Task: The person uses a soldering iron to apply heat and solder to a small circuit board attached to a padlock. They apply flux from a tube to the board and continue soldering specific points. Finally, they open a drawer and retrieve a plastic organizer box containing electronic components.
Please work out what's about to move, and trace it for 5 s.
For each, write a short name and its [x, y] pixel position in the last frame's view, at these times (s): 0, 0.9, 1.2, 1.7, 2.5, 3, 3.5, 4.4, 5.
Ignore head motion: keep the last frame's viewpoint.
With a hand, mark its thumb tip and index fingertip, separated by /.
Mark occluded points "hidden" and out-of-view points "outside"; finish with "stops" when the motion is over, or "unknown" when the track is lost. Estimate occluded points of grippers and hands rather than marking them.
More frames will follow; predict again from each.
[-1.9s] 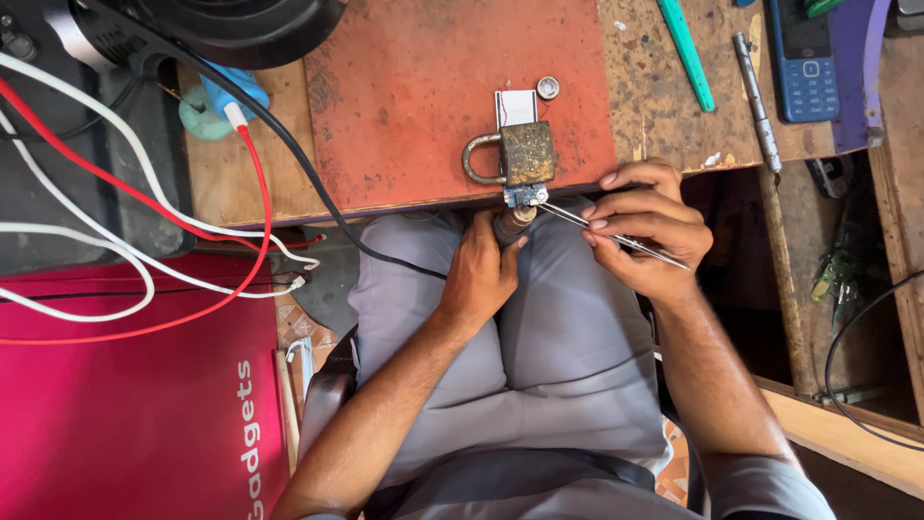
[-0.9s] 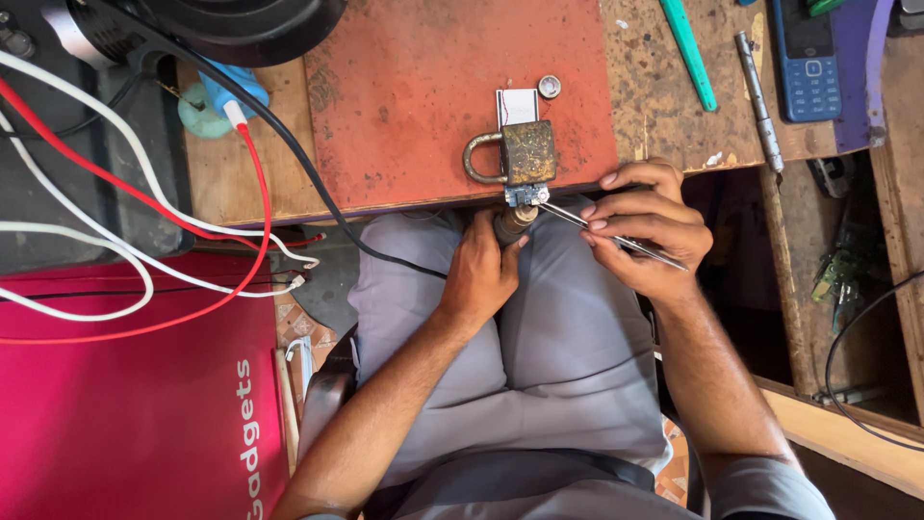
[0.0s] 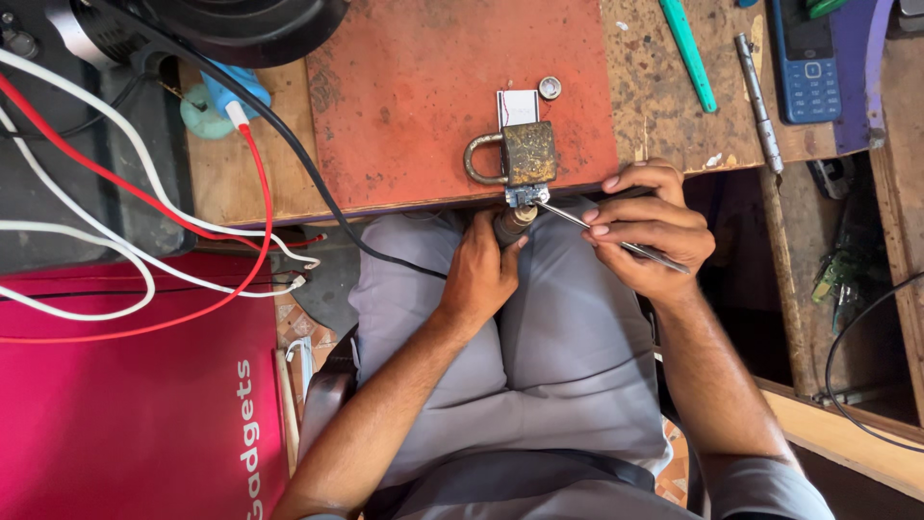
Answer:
metal tweezers: [615, 238] [623, 228] [684, 206] [853, 107] [826, 263] [791, 234] [813, 250] [828, 270] [836, 201]
hot air gun handpiece: [510, 227] [511, 224] [525, 229] [478, 335] hidden hidden hidden hidden hidden
left hand: [521, 241]/[503, 210] [521, 238]/[503, 209] [531, 243]/[519, 211] [525, 344]/[496, 310] unknown
right hand: [579, 234]/[597, 229] [589, 223]/[606, 218] [657, 208]/[678, 201] [870, 80]/[880, 68] [857, 296]/[878, 288] [808, 261]/[837, 250] [823, 272]/[835, 268] [850, 292]/[863, 286] [884, 230]/[920, 224]

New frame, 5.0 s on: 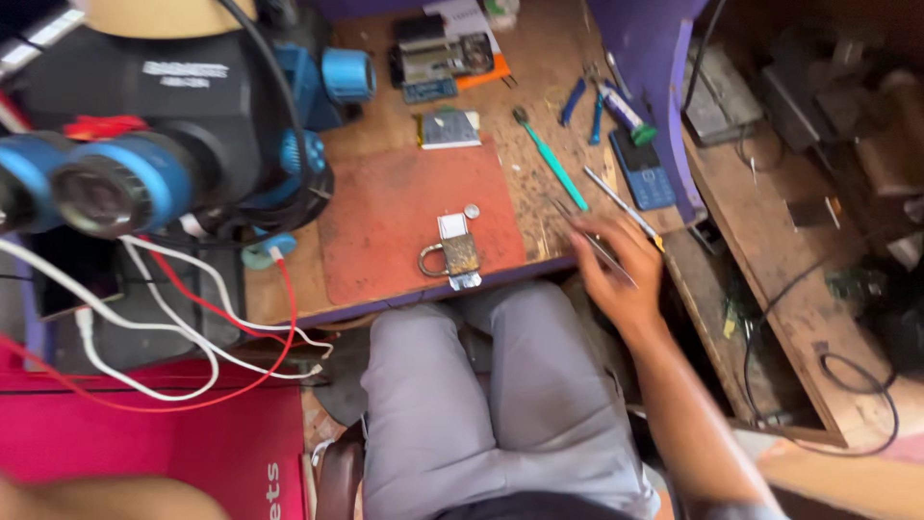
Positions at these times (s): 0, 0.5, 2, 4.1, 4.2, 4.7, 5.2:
metal tweezers: [598, 247] [538, 197] stops
left hand: [247, 259]/[240, 253] [467, 379]/[458, 383] [459, 263]/[436, 220] [440, 268]/[435, 252] [440, 270]/[435, 254] [436, 274]/[431, 257] [425, 268]/[420, 259]
right hand: [575, 237]/[580, 228] [566, 213]/[577, 176] [644, 167]/[647, 153] unknown

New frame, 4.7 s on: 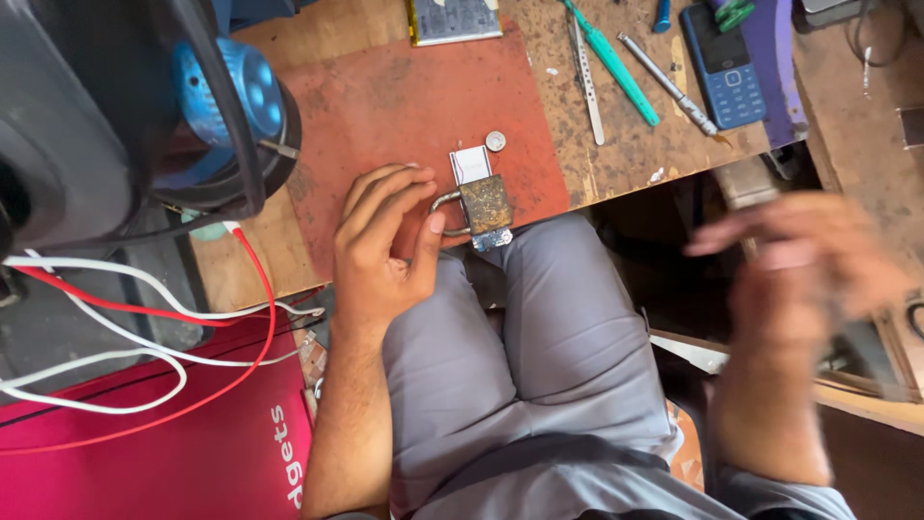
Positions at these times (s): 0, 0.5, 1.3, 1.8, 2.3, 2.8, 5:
grey soldering iron: hidden [615, 283] [561, 285] [561, 288] [563, 292] [595, 302] [600, 304]
left hand: [434, 212]/[428, 187] [418, 202]/[411, 185] [412, 199]/[408, 185] [411, 201]/[407, 188] [412, 202]/[409, 190] [413, 204]/[409, 189] [416, 209]/[413, 194]
right hand: [714, 231]/[712, 214] [547, 261]/[550, 247] [527, 281]/[528, 260] [520, 284]/[524, 257] [518, 288]/[522, 260] [544, 273]/[552, 260] [537, 273]/[536, 253]

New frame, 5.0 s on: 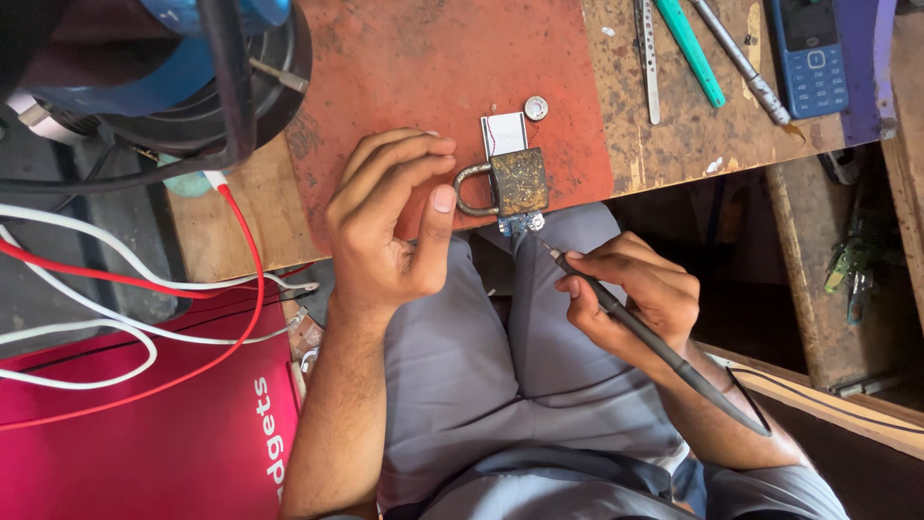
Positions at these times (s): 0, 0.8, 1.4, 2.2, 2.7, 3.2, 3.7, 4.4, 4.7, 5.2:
grey soldering iron: [640, 329] [641, 334] [641, 335] [641, 335] [642, 337] [749, 331] outside outside [817, 306] [728, 318]
flux bottle with needle tip: hidden hidden hidden hidden hidden hidden outside outside [804, 228] [677, 243]
left hand: [447, 186]/[444, 163] [448, 183]/[444, 160] [449, 181]/[446, 158] [453, 181]/[449, 157] [453, 179]/[449, 155] [464, 172]/[463, 148] [474, 171]/[475, 144] [492, 172]/[488, 148] [461, 173]/[470, 140] [418, 196]/[445, 145]
right hand: [572, 275]/[577, 254] [568, 279]/[578, 261] [570, 279]/[580, 261] [572, 277]/[580, 258] [572, 277]/[580, 261] [721, 262]/[736, 236] outside outside [750, 245]/[824, 245] [704, 294]/[686, 257]

